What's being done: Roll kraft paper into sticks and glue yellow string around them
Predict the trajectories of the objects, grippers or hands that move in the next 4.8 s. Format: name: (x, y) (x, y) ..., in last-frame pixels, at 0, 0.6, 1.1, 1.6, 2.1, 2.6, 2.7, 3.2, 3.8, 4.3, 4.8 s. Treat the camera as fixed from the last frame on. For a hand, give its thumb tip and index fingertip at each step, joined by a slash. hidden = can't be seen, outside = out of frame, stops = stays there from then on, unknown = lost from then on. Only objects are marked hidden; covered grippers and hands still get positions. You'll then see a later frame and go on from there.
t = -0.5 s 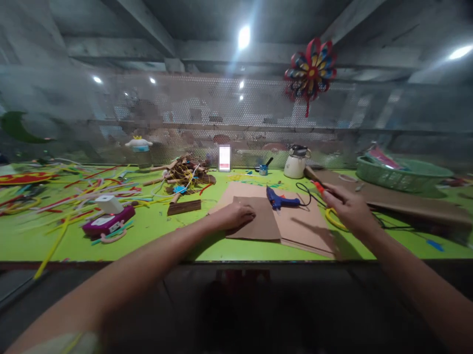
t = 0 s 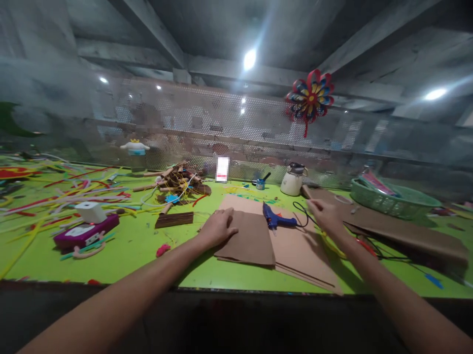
creased kraft paper sheet: (248, 238) (217, 198) (214, 198) (227, 203) (238, 218) (244, 241) (249, 250) (258, 258) stops
kraft paper sheet: hidden (244, 239) (242, 238) (303, 163) (306, 196) (309, 203) stops
dark brown paper stick bundle with yellow string: (174, 219) (174, 219) (174, 219) (174, 219) (174, 219) (174, 219) (182, 219) (177, 220) (205, 208) (228, 233) (227, 259)
left hand: (237, 229)/(234, 210) (204, 194)/(203, 195) (204, 196)/(203, 199) (213, 198)/(213, 197) (227, 205)/(228, 204) unknown
right hand: (308, 203)/(306, 206) (265, 238)/(264, 224) (252, 267)/(249, 268) (325, 168)/(325, 174) (316, 177)/(313, 180) (263, 256)/(247, 247) (267, 264)/(250, 254) (287, 274)/(266, 259) (218, 225)/(216, 210) (304, 245)/(298, 247) (297, 258)/(291, 249)

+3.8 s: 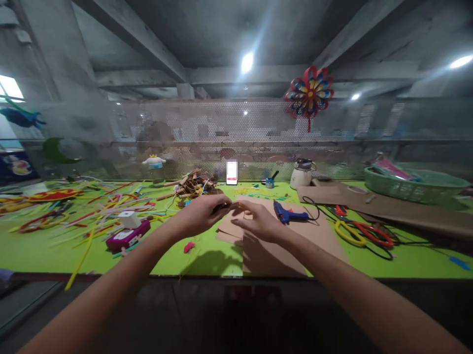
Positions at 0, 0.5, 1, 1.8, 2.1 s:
dark brown paper stick bundle with yellow string: (220, 207) (242, 229) (244, 252) (248, 241) (247, 240)
left hand: (230, 213)/(233, 211) (249, 234)/(254, 234) (251, 252)/(255, 253) (254, 243)/(256, 245) (253, 241)/(258, 241)
right hand: (234, 220)/(230, 208) (311, 232)/(307, 235) (307, 246)/(301, 238) (297, 210)/(294, 212) (295, 220)/(288, 216)

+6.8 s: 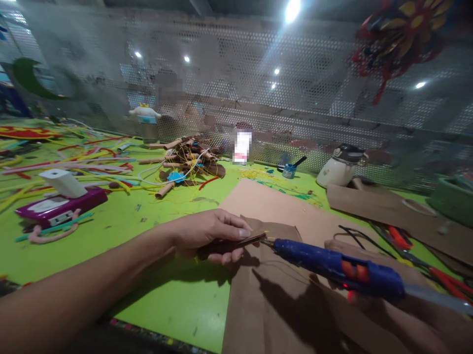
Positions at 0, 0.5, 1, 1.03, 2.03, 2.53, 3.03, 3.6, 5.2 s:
dark brown paper stick bundle with yellow string: (235, 243) (235, 243) (242, 241) (242, 241) (245, 243) (246, 244) (247, 237) (250, 234) (252, 240)
blue hot glue gun: hidden hidden (333, 259) (333, 259) (330, 265) (332, 262) (325, 264) (321, 253) hidden
left hand: (255, 234)/(254, 249) (256, 238)/(254, 244) (261, 242)/(257, 250) (262, 242)/(257, 251) (261, 244)/(257, 251) (260, 247)/(258, 253) (259, 243)/(252, 249) (249, 242)/(247, 245) (252, 247)/(247, 249)

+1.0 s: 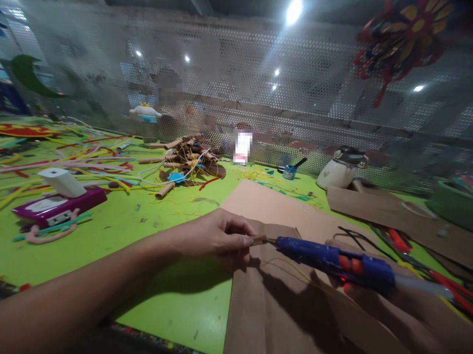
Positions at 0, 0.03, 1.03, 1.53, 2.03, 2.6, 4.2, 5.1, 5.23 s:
dark brown paper stick bundle with yellow string: (244, 243) (244, 243) (247, 245) (247, 246) (249, 239) (252, 235) (254, 242) stops
blue hot glue gun: (334, 262) (334, 262) (331, 267) (333, 264) (327, 266) (324, 256) hidden (327, 259) (326, 259)
left hand: (264, 244)/(259, 252) (264, 244)/(258, 253) (264, 246)/(258, 253) (263, 249)/(260, 255) (260, 245)/(253, 250) (251, 244)/(248, 247) (254, 249)/(248, 251) stops

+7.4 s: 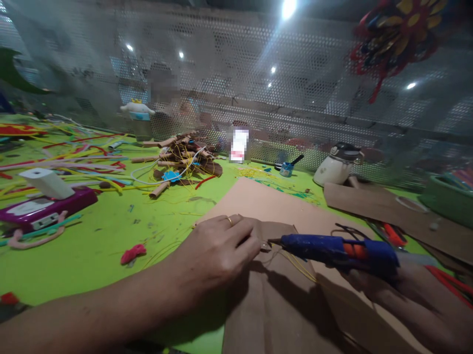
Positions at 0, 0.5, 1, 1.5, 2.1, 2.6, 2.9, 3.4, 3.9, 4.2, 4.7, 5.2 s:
dark brown paper stick bundle with yellow string: (262, 247) (260, 244) (253, 243) (266, 281) (238, 302) (230, 279) (236, 274) (239, 282) (240, 279) (240, 279) (240, 285) (243, 278)
blue hot glue gun: (339, 253) (343, 255) (362, 221) (330, 228) (353, 259) stops
left hand: (249, 249)/(253, 248) (243, 251)/(249, 251) (249, 247)/(251, 247) (281, 315)/(287, 293) (241, 319)/(247, 305) (235, 296)/(235, 284) (244, 288)/(242, 277) (248, 296)/(239, 279) (245, 290)/(240, 278) (246, 292)/(242, 278) (244, 288)/(244, 280) (242, 284)/(243, 282)
right hand: (353, 283)/(334, 274) (358, 289)/(340, 277) (362, 247)/(351, 252) (346, 242)/(334, 227) outside (306, 321)/(303, 327) (304, 309)/(300, 316) (292, 310)/(289, 311) (294, 309)/(290, 312) (279, 308)/(277, 307) (262, 310)/(256, 296) (267, 294)/(267, 298)

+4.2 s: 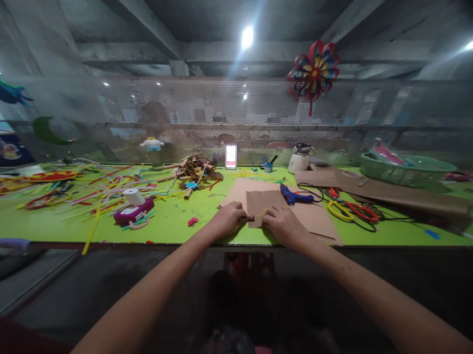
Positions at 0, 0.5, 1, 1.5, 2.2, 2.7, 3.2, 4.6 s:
right hand: (266, 223)/(266, 226) (258, 223)/(256, 223) (261, 220)/(262, 225) (259, 212)/(262, 216) (257, 219)/(258, 221) (257, 213)/(255, 215) (257, 212)/(251, 213) (277, 214)/(271, 213)

